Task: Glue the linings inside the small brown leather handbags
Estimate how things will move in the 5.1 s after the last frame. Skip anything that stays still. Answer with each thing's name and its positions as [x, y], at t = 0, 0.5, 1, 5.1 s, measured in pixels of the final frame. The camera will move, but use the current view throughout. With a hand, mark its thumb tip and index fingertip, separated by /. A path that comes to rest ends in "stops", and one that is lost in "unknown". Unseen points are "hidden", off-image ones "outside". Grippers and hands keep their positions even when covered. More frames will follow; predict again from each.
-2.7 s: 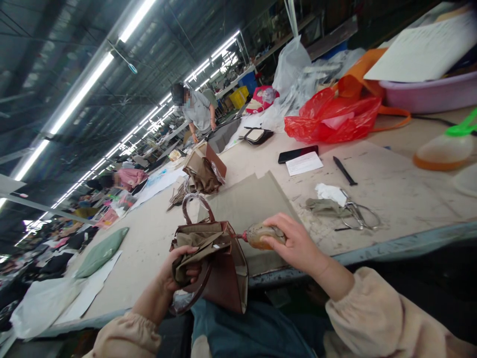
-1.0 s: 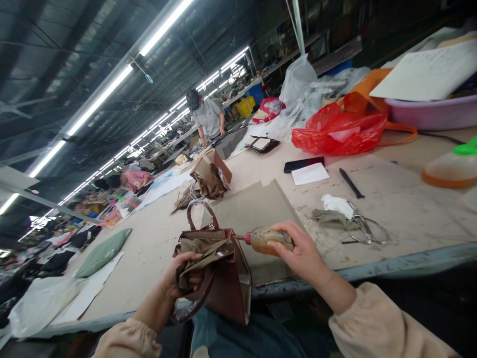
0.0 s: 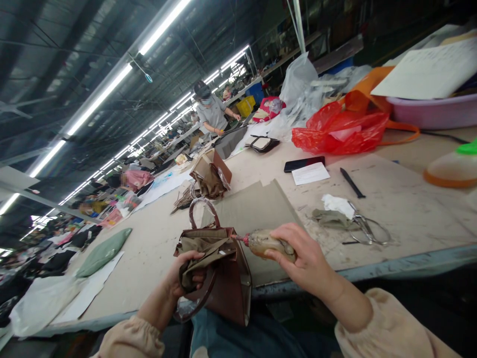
small brown leather handbag: [219, 271] [220, 271] [220, 272] [258, 241]
amber glue bottle with red nozzle: [268, 245] [268, 246] [269, 246] [267, 321]
left hand: [204, 255]/[202, 266] [204, 256]/[201, 267] [205, 256]/[201, 268] [251, 287]/[256, 273]
right hand: [269, 250]/[269, 240] [269, 247]/[270, 237] [269, 249]/[269, 240] [260, 279]/[252, 282]

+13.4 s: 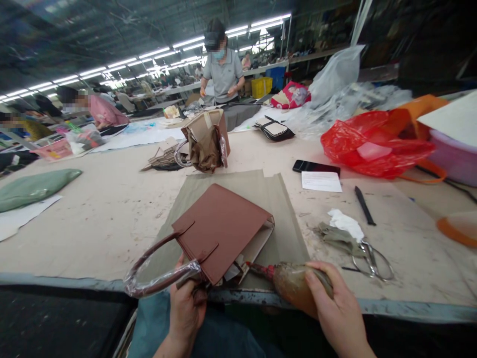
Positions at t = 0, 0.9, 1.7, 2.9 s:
amber glue bottle with red nozzle: [298, 284] [302, 264] [310, 256] [304, 263]
right hand: [312, 268]/[309, 265] [314, 254]/[314, 251] [320, 248]/[320, 245] [314, 251]/[312, 248]

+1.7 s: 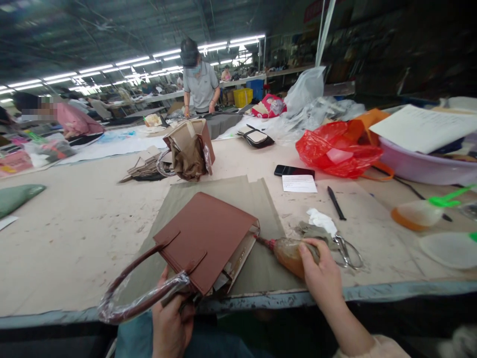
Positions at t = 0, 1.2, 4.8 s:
left hand: [192, 286]/[178, 266] [193, 290]/[180, 268] [192, 296]/[184, 294]

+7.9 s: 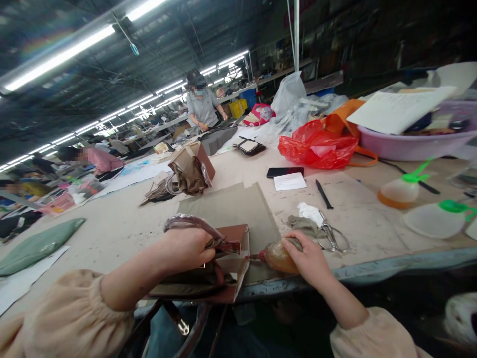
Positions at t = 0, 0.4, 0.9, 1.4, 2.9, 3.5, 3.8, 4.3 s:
small brown leather handbag: [209, 265] [208, 268] [183, 310] [188, 319] [189, 308] [192, 301] stops
amber glue bottle with red nozzle: [282, 256] [278, 256] [271, 275] [273, 279] [268, 288] [266, 282] [265, 285] [269, 278]
left hand: [209, 249]/[206, 255] [200, 263]/[200, 266] [166, 307]/[175, 299] [181, 309]/[181, 309] [179, 296]/[180, 298] [183, 288]/[183, 290] [181, 289]/[182, 290] [186, 283]/[187, 281]
right hand: [284, 240]/[284, 242] [280, 241]/[279, 241] [270, 258]/[270, 257] [274, 262]/[273, 261] [269, 273]/[267, 272] [269, 277]/[264, 271] [267, 277]/[264, 272] [271, 269]/[269, 265]

